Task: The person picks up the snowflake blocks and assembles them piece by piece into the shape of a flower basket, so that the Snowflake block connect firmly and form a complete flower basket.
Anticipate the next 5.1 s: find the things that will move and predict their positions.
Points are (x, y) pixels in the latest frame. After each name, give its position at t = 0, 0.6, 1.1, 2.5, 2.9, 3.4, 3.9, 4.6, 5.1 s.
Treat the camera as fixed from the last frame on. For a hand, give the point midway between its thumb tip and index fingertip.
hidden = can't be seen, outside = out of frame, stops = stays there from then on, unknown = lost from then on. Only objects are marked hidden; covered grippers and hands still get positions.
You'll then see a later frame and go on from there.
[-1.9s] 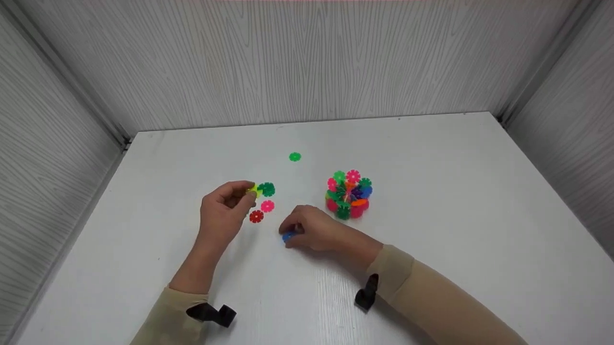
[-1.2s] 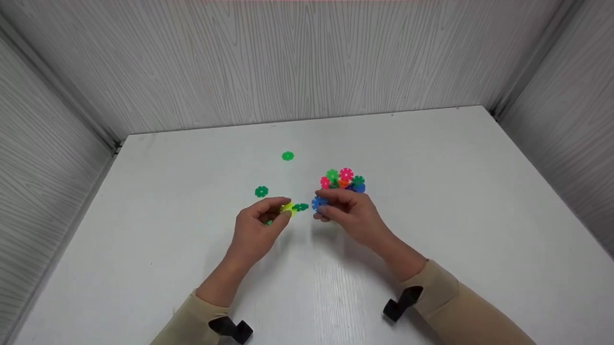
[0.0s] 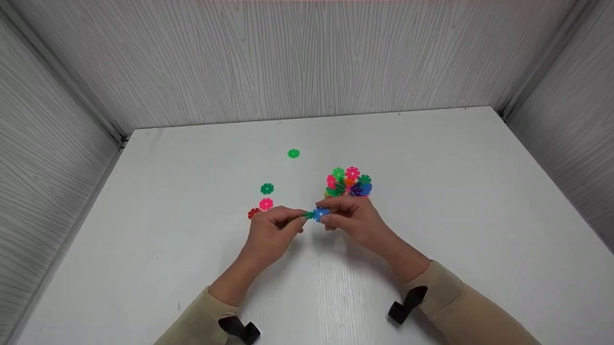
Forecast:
yellow and green snowflake block chain: (294, 221) (290, 219) (291, 221) (292, 223) (298, 226) (279, 226) (242, 210) (263, 216) (294, 228)
blue snowflake block: (320, 215) (320, 210) (321, 209) (319, 217) (317, 211) (297, 207) (258, 191) (280, 198) (306, 207)
pink snowflake block: (267, 204) (267, 204) (267, 204) (267, 204) (267, 204) (267, 204) (267, 204) (302, 223) (319, 205)
left hand: (304, 214) (299, 209) (301, 210) (301, 212) (299, 204) (283, 203) (244, 187) (266, 192) (296, 201)
right hand: (315, 208) (317, 203) (316, 204) (313, 209) (315, 205) (303, 200) (260, 204) (292, 215) (314, 202)

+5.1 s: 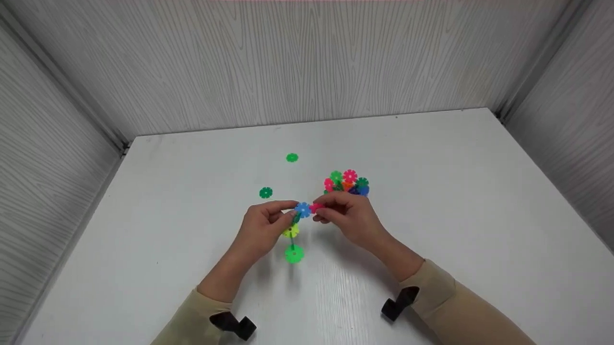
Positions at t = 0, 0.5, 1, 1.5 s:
yellow and green snowflake block chain: (292, 231) (295, 245) (278, 235) (221, 212)
blue snowflake block: (303, 210) (303, 220) (288, 212) (232, 189)
pink snowflake block: (316, 208) (313, 215) (301, 208) (243, 185)
left hand: (294, 205) (298, 214) (280, 202) (226, 179)
right hand: (311, 205) (309, 212) (302, 208) (258, 212)

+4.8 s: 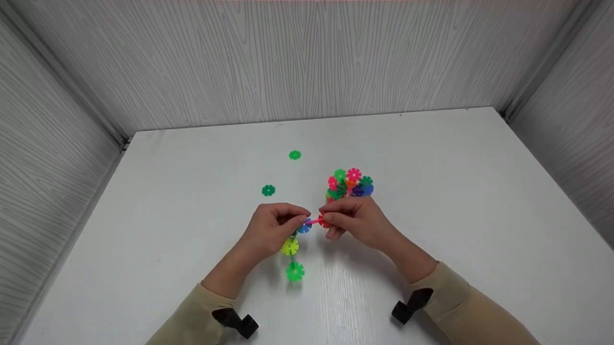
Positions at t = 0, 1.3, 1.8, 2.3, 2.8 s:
yellow and green snowflake block chain: (290, 247) (263, 249) (210, 223) (216, 223) (261, 241)
blue snowflake block: (304, 226) (275, 225) (217, 196) (223, 198) (269, 218)
pink snowflake block: (315, 221) (286, 216) (226, 184) (231, 187) (278, 208)
red snowflake block: (325, 220) (296, 212) (236, 177) (242, 180) (287, 204)
dark green snowflake block: (269, 190) (269, 190) (269, 190) (276, 204) (316, 216)
left hand: (305, 213) (287, 206) (223, 173) (229, 175) (276, 198)
right hand: (317, 211) (305, 206) (266, 185) (267, 200) (307, 213)

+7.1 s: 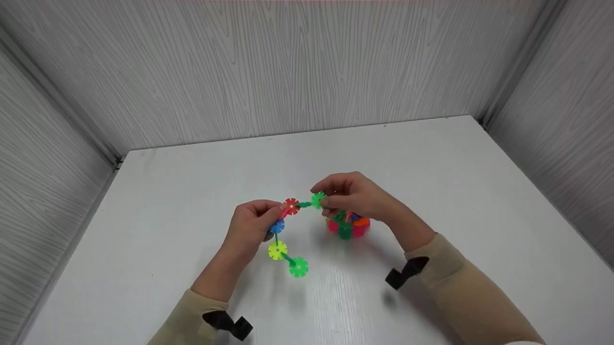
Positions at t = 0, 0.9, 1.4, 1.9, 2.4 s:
yellow and green snowflake block chain: (277, 250) (287, 256) (288, 258) (288, 262) (289, 237)
blue snowflake block: (277, 226) (287, 232) (288, 233) (290, 237) (294, 212)
pink snowflake block: (284, 214) (294, 219) (296, 221) (298, 225) (303, 205)
red snowflake block: (292, 206) (301, 211) (302, 213) (305, 218) (313, 198)
dark green snowflake block: (305, 204) (314, 209) (315, 211) (317, 217) (324, 203)
light green snowflake block: (319, 200) (328, 209) (327, 212) (326, 217) (333, 207)
left hand: (281, 203) (291, 207) (293, 210) (297, 214) (290, 195)
right hand: (314, 192) (321, 200) (320, 204) (320, 209) (329, 200)

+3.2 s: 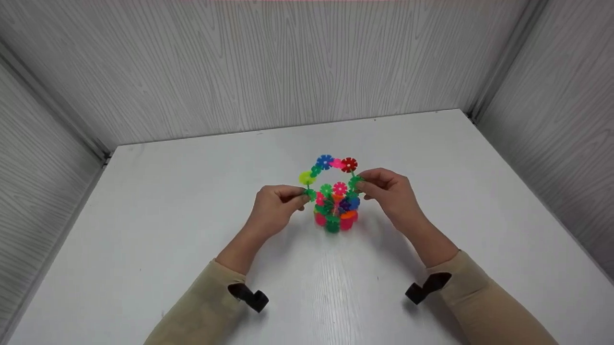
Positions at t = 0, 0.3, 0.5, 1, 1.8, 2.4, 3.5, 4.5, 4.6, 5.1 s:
yellow and green snowflake block chain: (307, 178) (308, 175) (303, 175) (303, 177) (306, 186) (311, 187) (312, 186) (316, 187) (316, 187) (304, 180)
red snowflake block: (349, 165) (350, 163) (341, 156) (337, 156) (340, 161) (345, 163) (342, 156) (341, 155) (342, 155) (343, 165)
dark green snowflake block: (353, 174) (355, 172) (348, 163) (343, 162) (344, 168) (350, 169) (347, 162) (345, 161) (345, 161) (345, 171)
light green snowflake block: (356, 182) (359, 178) (355, 168) (348, 167) (348, 171) (353, 172) (349, 165) (346, 164) (347, 164) (347, 175)
multicolored snowflake block basket: (336, 208) (336, 208) (336, 208) (344, 204) (339, 200) (340, 197) (338, 196) (337, 195) (338, 195) (327, 200)
left hand: (305, 191) (305, 184) (305, 183) (302, 189) (305, 197) (311, 197) (314, 197) (317, 198) (317, 198) (301, 191)
right hand: (353, 177) (357, 177) (351, 184) (352, 189) (321, 202) (323, 199) (320, 199) (322, 199) (322, 199) (347, 174)

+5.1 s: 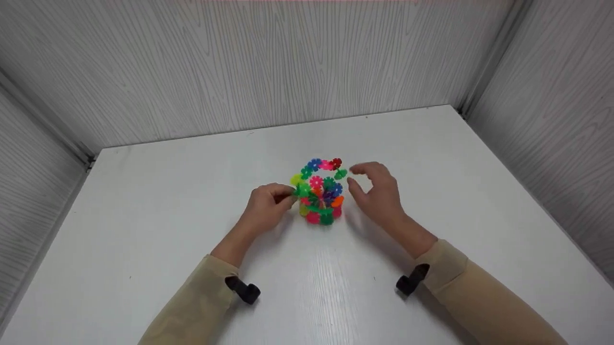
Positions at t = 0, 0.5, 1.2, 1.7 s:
dark green snowflake block: (339, 171) (340, 178) (340, 181) (339, 185)
light green snowflake block: (341, 174) (341, 185) (342, 188) (341, 190)
left hand: (294, 192) (297, 188) (333, 199) (332, 196)

